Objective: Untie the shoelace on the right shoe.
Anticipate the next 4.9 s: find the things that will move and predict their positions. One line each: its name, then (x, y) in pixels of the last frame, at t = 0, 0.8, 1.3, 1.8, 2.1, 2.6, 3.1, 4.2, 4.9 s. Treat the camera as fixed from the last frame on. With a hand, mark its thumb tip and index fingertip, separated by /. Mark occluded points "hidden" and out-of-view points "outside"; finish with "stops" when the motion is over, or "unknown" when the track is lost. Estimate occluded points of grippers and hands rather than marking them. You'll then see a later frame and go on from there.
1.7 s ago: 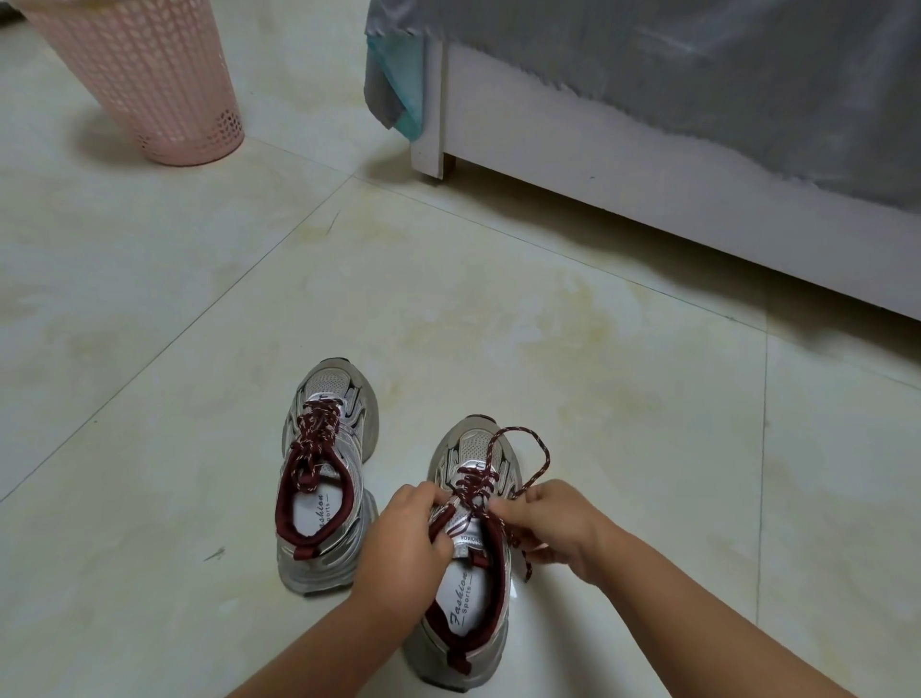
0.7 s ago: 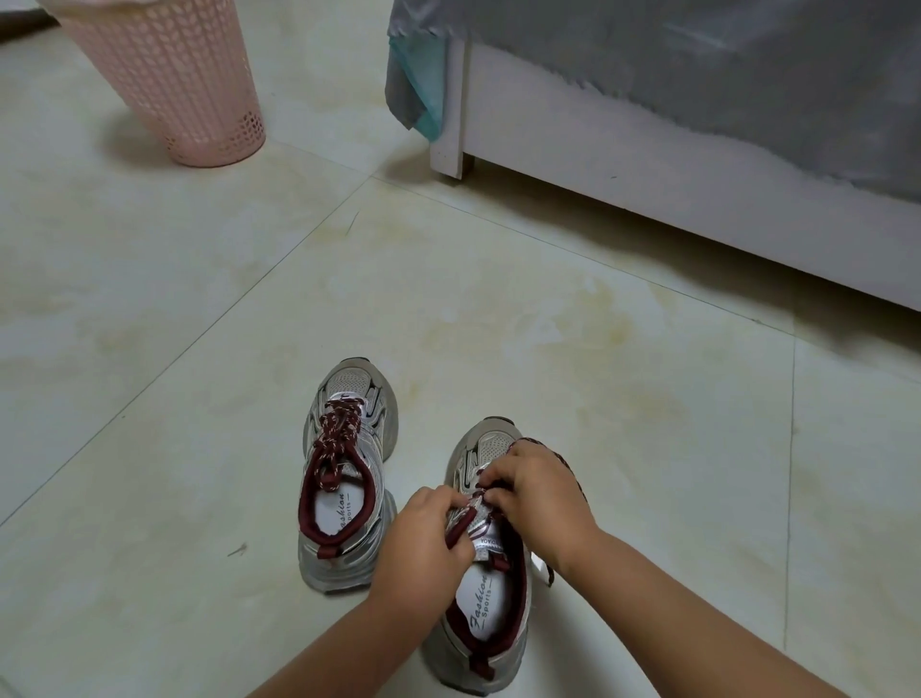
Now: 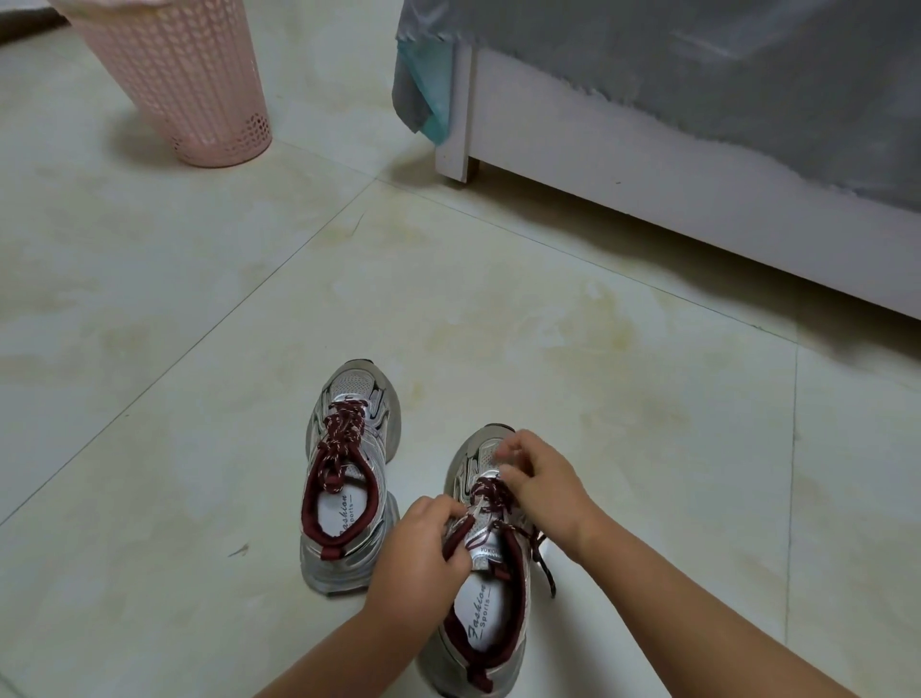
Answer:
maroon speckled shoelace: (497, 498) (491, 499) (505, 496) (501, 497) (498, 498) (504, 509) (524, 491) (527, 507) (517, 512)
left hand: (461, 532)/(471, 508) (464, 532)/(474, 506) (465, 528)/(474, 509) (463, 530)/(473, 509) (465, 532)/(471, 510) (463, 530)/(471, 511) (465, 532)/(475, 513) (482, 459)/(485, 503) (486, 519)/(489, 487)
right hand: (500, 468)/(488, 463) (485, 485)/(482, 499) (508, 449)/(486, 433) (490, 461)/(482, 468) (478, 466)/(489, 478) (474, 487)/(485, 485) (532, 443)/(532, 452) (531, 476)/(529, 481) (515, 486)/(537, 512)

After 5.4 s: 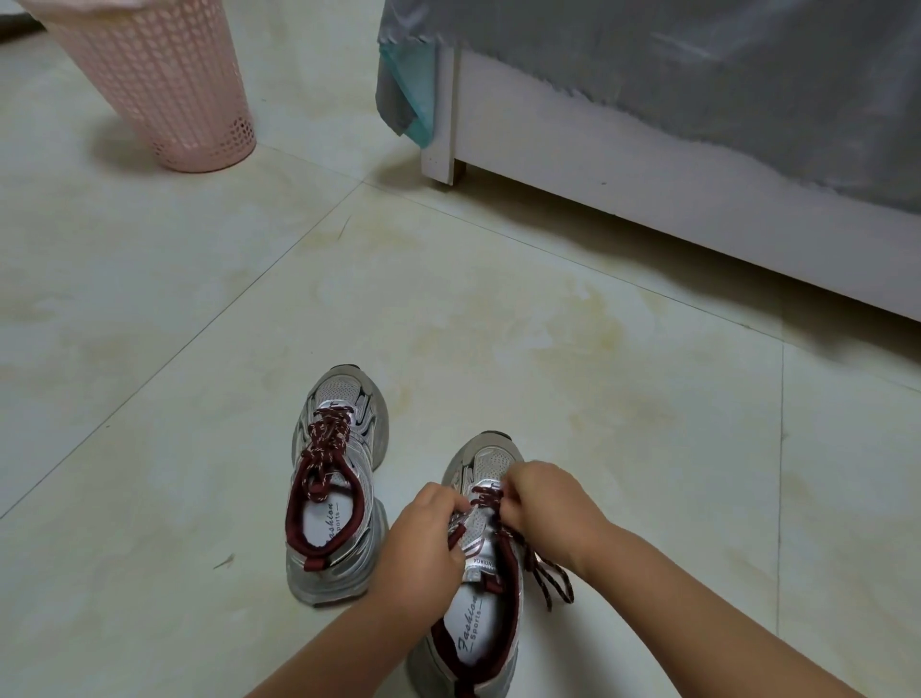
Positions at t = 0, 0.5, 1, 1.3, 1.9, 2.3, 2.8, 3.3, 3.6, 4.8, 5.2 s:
maroon speckled shoelace: (504, 525) (513, 527) (524, 528) (516, 532) (523, 534) (514, 528) (525, 523) (514, 516) (531, 520) (485, 512) (486, 502)
right hand: (508, 493)/(514, 504) (508, 495)/(515, 514) (533, 483)/(537, 494) (498, 515)/(529, 534) (512, 515)/(543, 524) (507, 509)/(533, 520) (547, 497)/(564, 514) (507, 538)/(539, 539) (572, 484)/(581, 496) (478, 498)/(478, 494) (498, 492)/(500, 502)

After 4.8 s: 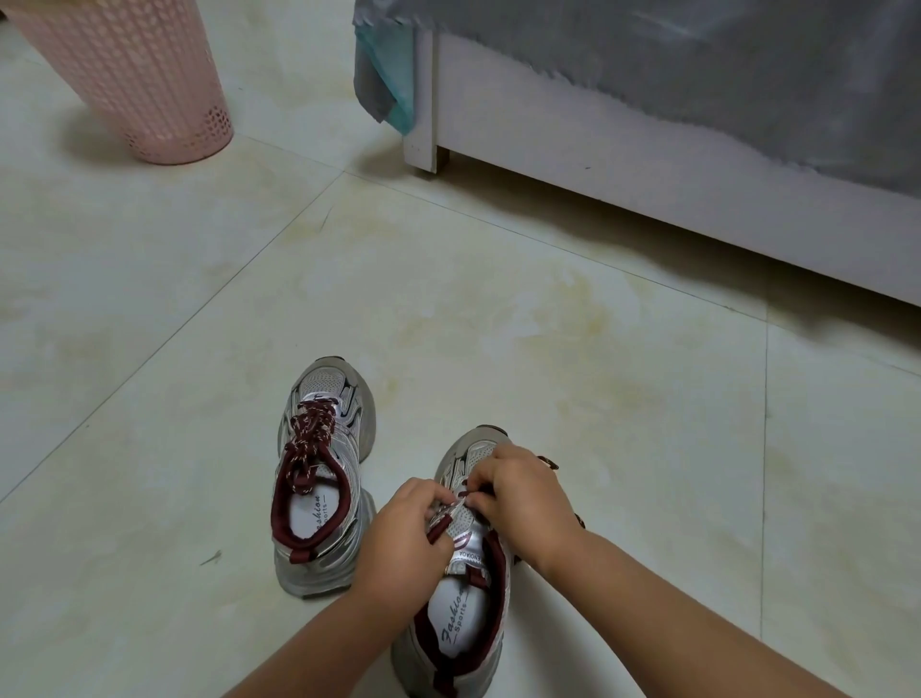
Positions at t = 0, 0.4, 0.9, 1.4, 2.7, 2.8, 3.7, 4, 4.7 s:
maroon speckled shoelace: (472, 499) (472, 490) (471, 496) (473, 494) (454, 482) (454, 481) (505, 491) (467, 471) (517, 520)
left hand: (446, 525)/(463, 502) (443, 527)/(460, 498) (436, 530)/(452, 509) (437, 531)/(451, 510) (440, 532)/(452, 511) (439, 530)/(451, 511) (443, 530)/(455, 509) (441, 531)/(453, 511) (452, 519)/(470, 465)
right hand: (465, 486)/(465, 482) (485, 480)/(486, 489) (477, 468)/(472, 482) (465, 470)/(466, 482) (452, 485)/(451, 477) (451, 489)/(449, 481) (513, 423)/(505, 432) (445, 499)/(457, 500) (533, 517)/(564, 457)

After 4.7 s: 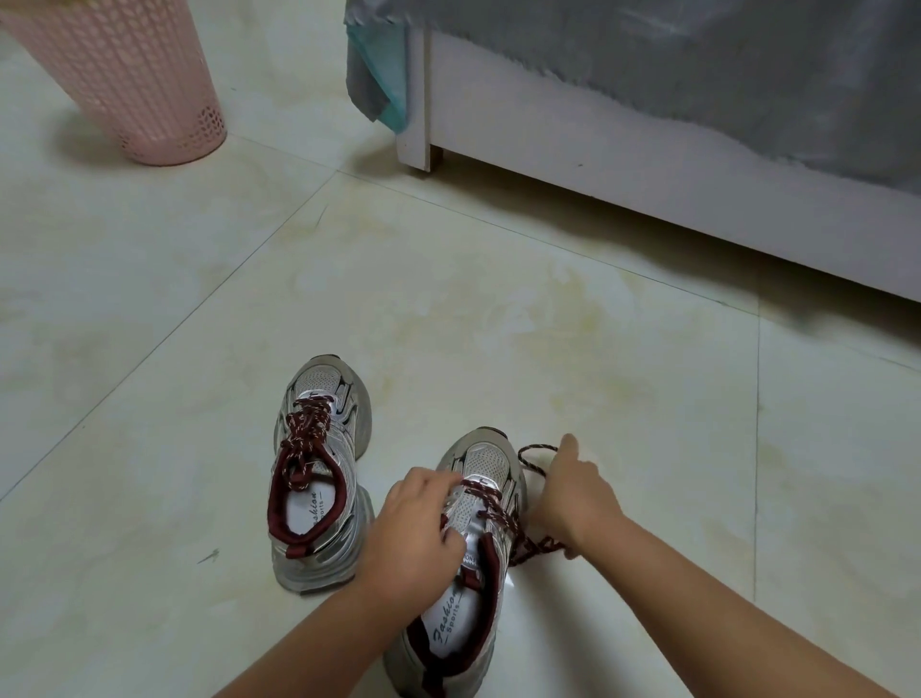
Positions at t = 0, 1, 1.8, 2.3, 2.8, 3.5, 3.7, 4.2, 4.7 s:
maroon speckled shoelace: (512, 514) (491, 506) (499, 506) (519, 502) (513, 503) (510, 497) stops
left hand: (448, 513)/(465, 460) (427, 526)/(462, 478) (431, 529)/(463, 485) (433, 529)/(463, 486) (431, 531)/(463, 488) stops
right hand: (529, 511)/(558, 452) (498, 460)/(499, 466) (500, 465)/(509, 476) (518, 465)/(540, 474) (500, 504)/(526, 508) (529, 490)/(544, 500) (538, 478)/(560, 500) (530, 501)/(552, 518) (544, 481)/(553, 494)

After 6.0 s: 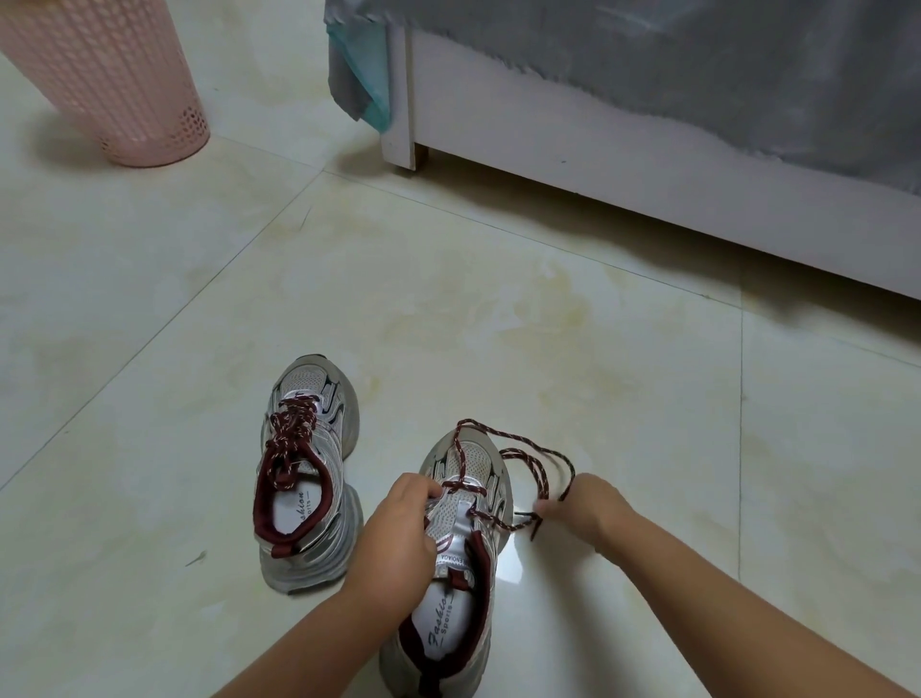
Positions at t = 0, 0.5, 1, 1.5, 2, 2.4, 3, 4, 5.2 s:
gray sneaker with maroon lining: (448, 563) (447, 564) (448, 573) (444, 576) (443, 581) (444, 584) (446, 586) (444, 593) (423, 617)
maroon speckled shoelace: (511, 475) (472, 455) (498, 475) (473, 485) (510, 481) (463, 467) (519, 485) (495, 486) (504, 497)
left hand: (412, 528)/(440, 482) (412, 533)/(441, 485) (408, 541)/(440, 496) (404, 551)/(437, 503) (407, 548)/(440, 502) (412, 551)/(442, 505) (414, 544)/(442, 501) (417, 545)/(445, 508) (397, 549)/(404, 535)
right hand: (536, 504)/(561, 515) (478, 470)/(470, 466) (534, 441)/(530, 415) (467, 449)/(466, 449) (572, 411)/(551, 400) (445, 488)/(433, 489) (572, 434)/(549, 420) (523, 469)/(504, 464) (478, 506)/(478, 532)

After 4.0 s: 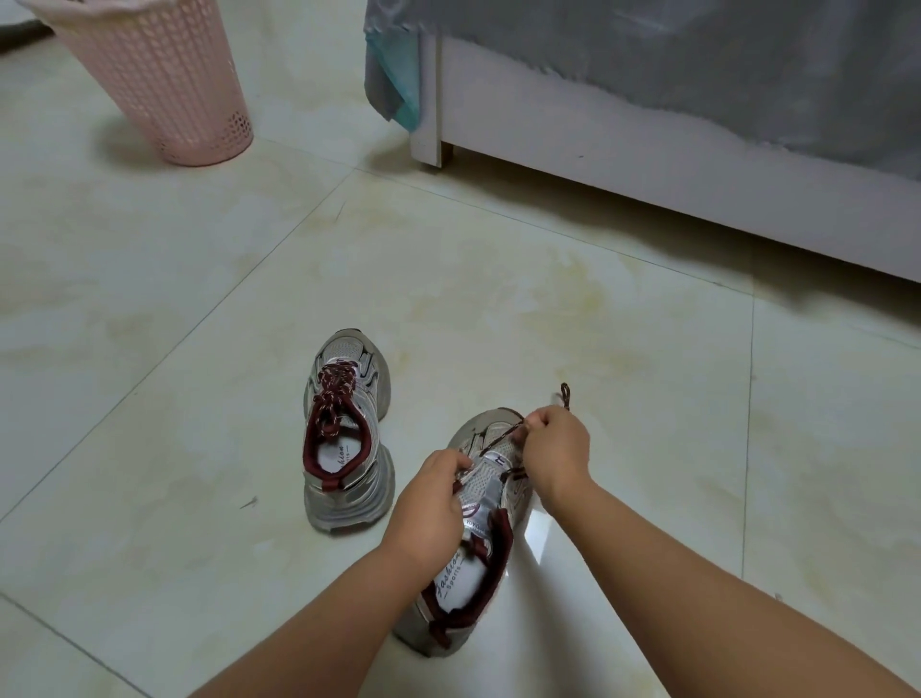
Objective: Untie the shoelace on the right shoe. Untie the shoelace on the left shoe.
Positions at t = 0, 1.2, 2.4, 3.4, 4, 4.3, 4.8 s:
gray sneaker with maroon lining: (469, 530) (450, 548) (448, 550) (449, 555) (459, 526) (492, 493) (506, 447)
maroon speckled shoelace: (515, 435) (526, 439) (543, 475) (594, 450) (618, 482) (653, 495) (653, 495)
left hand: (445, 488)/(470, 458) (428, 490)/(434, 480) (420, 501)/(428, 489) (420, 497)/(426, 499) (428, 476)/(433, 480) (458, 450)/(462, 447) (361, 453)/(346, 463)
right hand: (540, 426)/(523, 421) (499, 456)/(500, 475) (491, 456)/(500, 459) (616, 413)/(621, 422) (638, 496)/(625, 494) (566, 472)/(579, 459) (555, 461)/(553, 450)

